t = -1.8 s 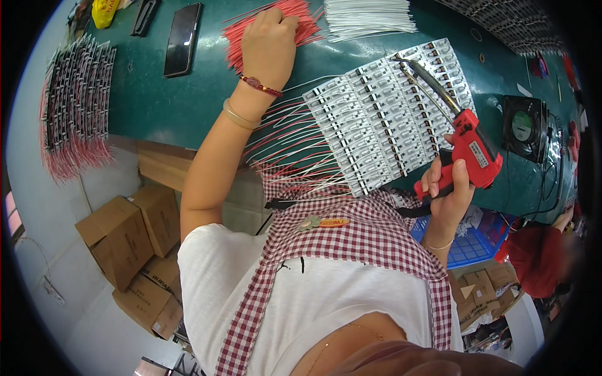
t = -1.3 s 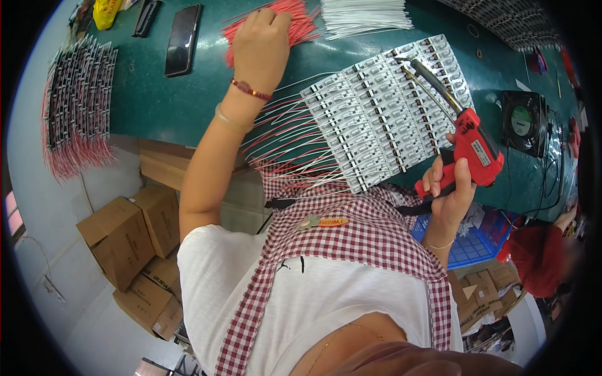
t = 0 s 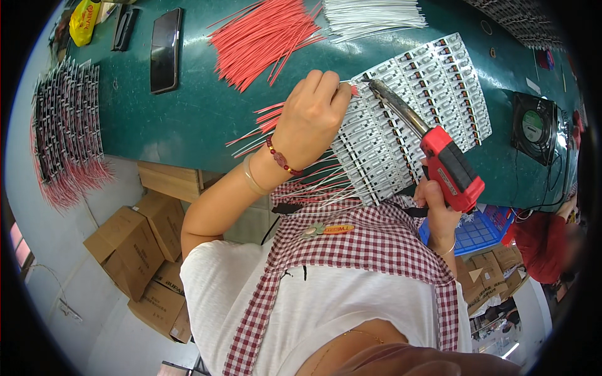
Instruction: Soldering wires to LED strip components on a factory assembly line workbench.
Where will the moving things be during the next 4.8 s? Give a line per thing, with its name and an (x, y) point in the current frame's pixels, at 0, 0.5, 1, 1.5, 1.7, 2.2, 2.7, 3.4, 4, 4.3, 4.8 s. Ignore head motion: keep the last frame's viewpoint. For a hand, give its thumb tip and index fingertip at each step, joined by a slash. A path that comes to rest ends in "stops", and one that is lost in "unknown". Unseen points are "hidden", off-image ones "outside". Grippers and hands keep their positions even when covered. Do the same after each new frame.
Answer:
red soldering gun: (441, 154) (437, 154) (439, 165) (440, 167) (439, 166) (435, 166) (452, 176) (436, 178) (433, 176) (456, 179) (442, 174)
bunch of red wires: (304, 104) (305, 106) (311, 114) (311, 115) (310, 114) (310, 117) (310, 115) (314, 124) stops
left hand: (339, 101)/(339, 94) (334, 101)/(346, 87) (339, 114)/(356, 97) (340, 112)/(356, 97) (338, 112)/(355, 97) (338, 115)/(354, 100) (340, 113)/(355, 98) (343, 121)/(359, 108) stops
right hand: (424, 178)/(425, 161) (423, 179)/(424, 161) (424, 188)/(423, 172) (423, 190)/(423, 179) (425, 191)/(427, 173) (412, 195)/(417, 178) (434, 203)/(431, 174) (415, 201)/(418, 188) (415, 200)/(419, 183) (436, 207)/(432, 177) (425, 198)/(424, 176)

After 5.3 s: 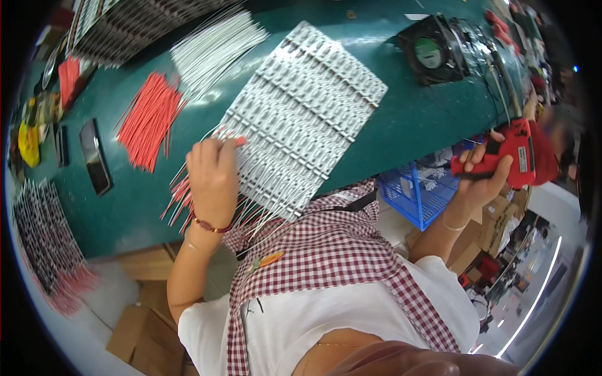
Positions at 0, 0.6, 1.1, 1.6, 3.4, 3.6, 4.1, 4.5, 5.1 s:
red soldering gun: (515, 147) (439, 141) (356, 165) (364, 167) (370, 175) (369, 178) (374, 179) (368, 179) (377, 176)
bunch of red wires: (207, 169) (214, 173) (223, 174) (223, 173) (224, 175) (232, 178) (232, 178) (232, 179) (239, 184)
left hand: (230, 155)/(233, 140) (238, 158)/(241, 143) (246, 160)/(248, 144) (246, 161)/(246, 146) (247, 165)/(253, 146) (254, 166)/(260, 149) (253, 166)/(260, 150) (257, 167)/(257, 154) (261, 173)/(265, 155)
right hand: (508, 156)/(489, 129) (429, 168)/(415, 142) (349, 195)/(346, 176) (350, 199)/(350, 173) (359, 208)/(350, 178) (360, 209)/(353, 181) (356, 210)/(354, 199) (352, 210)/(353, 187) (375, 207)/(359, 181)

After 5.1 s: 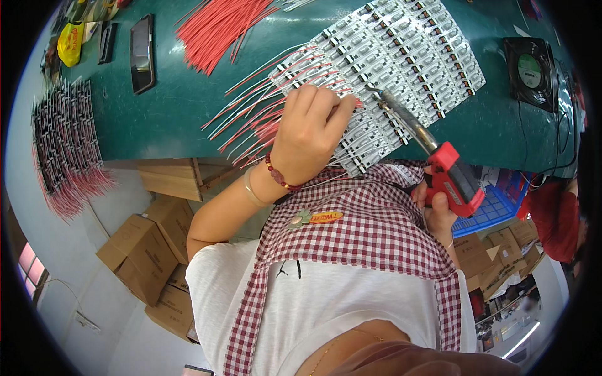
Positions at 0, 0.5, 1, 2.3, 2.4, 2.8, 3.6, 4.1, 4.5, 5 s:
red soldering gun: (448, 167) (434, 171) (441, 176) (441, 186) (440, 187) (436, 186) (436, 191) (444, 196) (435, 196) (434, 196)
bunch of red wires: (309, 118) (313, 121) (313, 121) (316, 131) (320, 136) (320, 136) (324, 140) (323, 139) (328, 146) (327, 146)
left hand: (337, 115)/(349, 97) (336, 114)/(353, 99) (338, 113)/(352, 99) (341, 123)/(355, 109) (343, 127)/(359, 113) (344, 128)/(362, 115) (348, 134)/(363, 122) (350, 135)/(364, 123) stops
right hand: (437, 198)/(425, 164) (413, 196)/(417, 172) (419, 199)/(419, 183) (422, 207)/(417, 195) (421, 208)/(416, 196) (416, 207)/(415, 195) (417, 211)/(417, 198) (424, 217)/(422, 201) (419, 214)/(417, 203) (415, 215)/(416, 204)

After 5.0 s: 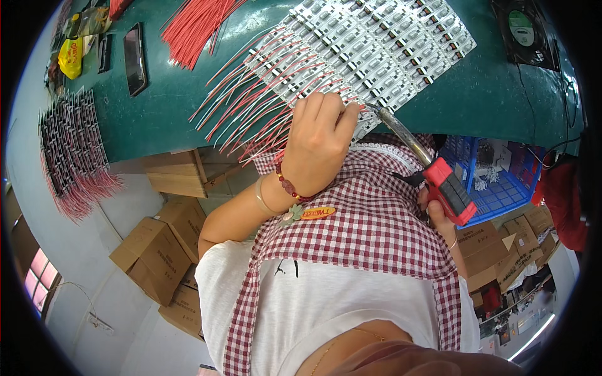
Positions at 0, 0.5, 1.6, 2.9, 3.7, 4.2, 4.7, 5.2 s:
red soldering gun: (441, 180) (449, 182) (439, 180) (440, 182) (446, 178) (440, 175) (447, 178) (553, 183)
left hand: (345, 119)/(356, 106) (344, 117)/(353, 106) (335, 124)/(353, 113) (346, 123)/(360, 116) (344, 116)/(354, 110) (342, 116)/(352, 108) (346, 118)/(359, 110) (343, 124)/(341, 120)
right hand: (421, 201)/(423, 190) (426, 205)/(424, 192) (423, 200)/(419, 190) (420, 198)/(420, 189) (425, 196)/(421, 184) (420, 190)/(419, 183) (430, 194)/(427, 183) (546, 189)/(540, 152)

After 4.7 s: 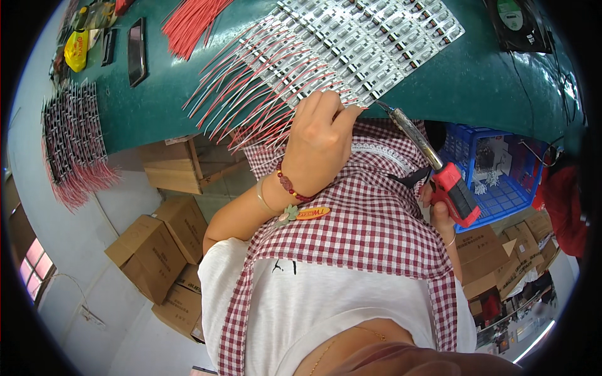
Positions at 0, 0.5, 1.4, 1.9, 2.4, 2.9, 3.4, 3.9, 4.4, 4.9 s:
red soldering gun: (450, 185) (558, 190) (570, 173) (580, 179) (578, 190) (575, 188) (567, 169) (485, 82) (480, 97) hidden
white LED strip panel: (352, 43) (352, 43) (352, 43) (352, 43) (352, 43) (352, 43) (352, 43) (350, 44) (349, 56) (350, 59)
bunch of white wires: hidden hidden hidden hidden outside outside outside (331, 110) (326, 101) outside
left hand: (346, 119)/(359, 110) (342, 125)/(340, 120) (226, 13)/outside outside outside outside outside (353, 127)/(354, 113) (342, 114)/(349, 105) outside
right hand: (431, 201)/(428, 190) (551, 196)/(545, 157) (568, 176)/(562, 154) (573, 186)/(569, 158) (572, 196)/(569, 168) (570, 195)/(567, 166) (561, 184)/(552, 148) (490, 97)/(457, 76) (483, 117)/(452, 98) unknown

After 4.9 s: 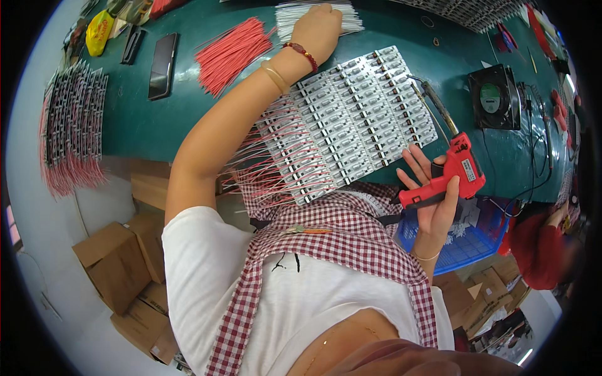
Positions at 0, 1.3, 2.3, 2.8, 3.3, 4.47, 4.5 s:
red soldering gun: hidden (471, 154) (402, 127) (402, 128) (400, 131) (424, 130) (424, 130)
bunch of white wires: (322, 21) (292, 40) (289, 87) stops
left hand: (339, 29)/(332, 24) (308, 25)/(317, 22) (313, 91)/(321, 78) (314, 92)/(319, 82) (314, 92)/(320, 80) (314, 89)/(326, 77) (314, 88)/(326, 77)

